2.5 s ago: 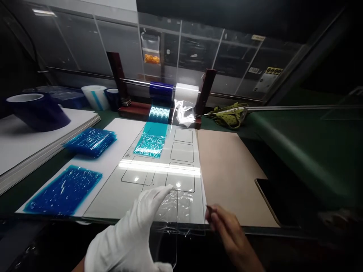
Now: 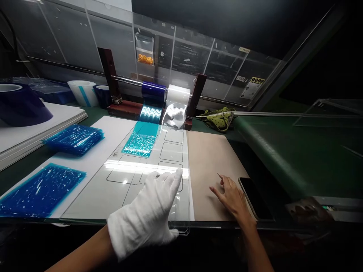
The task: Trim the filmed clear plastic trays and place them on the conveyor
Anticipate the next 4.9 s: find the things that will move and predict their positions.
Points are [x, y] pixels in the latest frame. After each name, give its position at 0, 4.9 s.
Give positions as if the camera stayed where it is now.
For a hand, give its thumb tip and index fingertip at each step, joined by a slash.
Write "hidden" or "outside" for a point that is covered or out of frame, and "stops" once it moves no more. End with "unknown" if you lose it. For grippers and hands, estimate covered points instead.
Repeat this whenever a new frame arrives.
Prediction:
clear plastic tray: [177, 202] [107, 213]
blue protective film strip: [143, 134] [122, 155]
left hand: [178, 229]/[183, 170] [110, 200]/[119, 197]
right hand: [212, 185]/[220, 177] [220, 177]/[221, 181]

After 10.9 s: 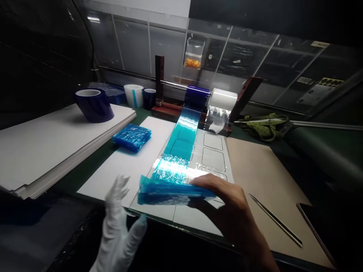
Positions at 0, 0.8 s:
stack of blue-filmed trays: [175, 191] [211, 203]
right hand: [186, 202]/[185, 188] [232, 208]/[211, 194]

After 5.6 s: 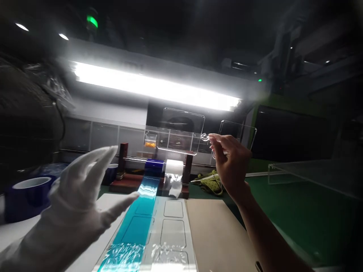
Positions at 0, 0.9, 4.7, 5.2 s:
clear plastic tray: [183, 130] [133, 143] outside outside
clear plastic tray with sprue: [237, 142] [206, 142] outside outside
left hand: [133, 191]/[108, 143] [139, 162]/[127, 110] outside outside/[142, 256]
right hand: [212, 139]/[208, 138] [172, 154]/[177, 142] outside/[188, 258] outside/[199, 248]

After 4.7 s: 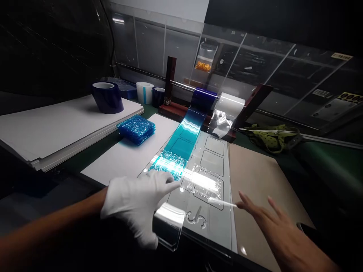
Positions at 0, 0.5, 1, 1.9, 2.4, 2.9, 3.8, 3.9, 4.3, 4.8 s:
trimming knife: hidden [267, 232] [267, 232] [250, 214] hidden hidden outside [250, 223] [267, 238] [267, 238]
clear plastic tray: [169, 218] [173, 208] [191, 205] [198, 203] [211, 235] [232, 256] [259, 255] [248, 239] [221, 226] [214, 206]
clear plastic tray with sprue: [248, 230] [239, 228] [245, 232] [241, 168] stops
left hand: [151, 243]/[182, 183] [176, 203]/[189, 169] [178, 193]/[195, 183] [202, 200]/[204, 186] [205, 231]/[217, 204] [231, 257]/[233, 231] [243, 262]/[265, 215] [236, 257]/[248, 201] [206, 194]/[236, 223] [202, 179]/[238, 208]
right hand: [245, 250]/[244, 195] [261, 269]/[262, 195] outside/[264, 204] [255, 209]/[255, 216] unknown

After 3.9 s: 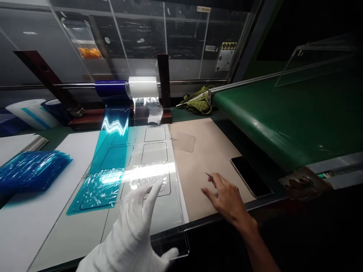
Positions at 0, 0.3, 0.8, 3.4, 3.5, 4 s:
trimming knife: [212, 179] [226, 181] stops
clear plastic tray: [169, 219] [139, 229] [129, 213] hidden hidden hidden
clear plastic tray with sprue: [185, 142] [185, 142] [185, 142] [172, 144] [165, 165] [167, 214]
left hand: [167, 243]/[160, 183] [108, 209]/[167, 207] [102, 195]/[165, 190] unknown
right hand: [203, 189]/[207, 185] [177, 212]/[181, 171] [140, 231]/[139, 175] [161, 137]/[160, 140] [154, 155]/[150, 157] [166, 193]/[163, 196]

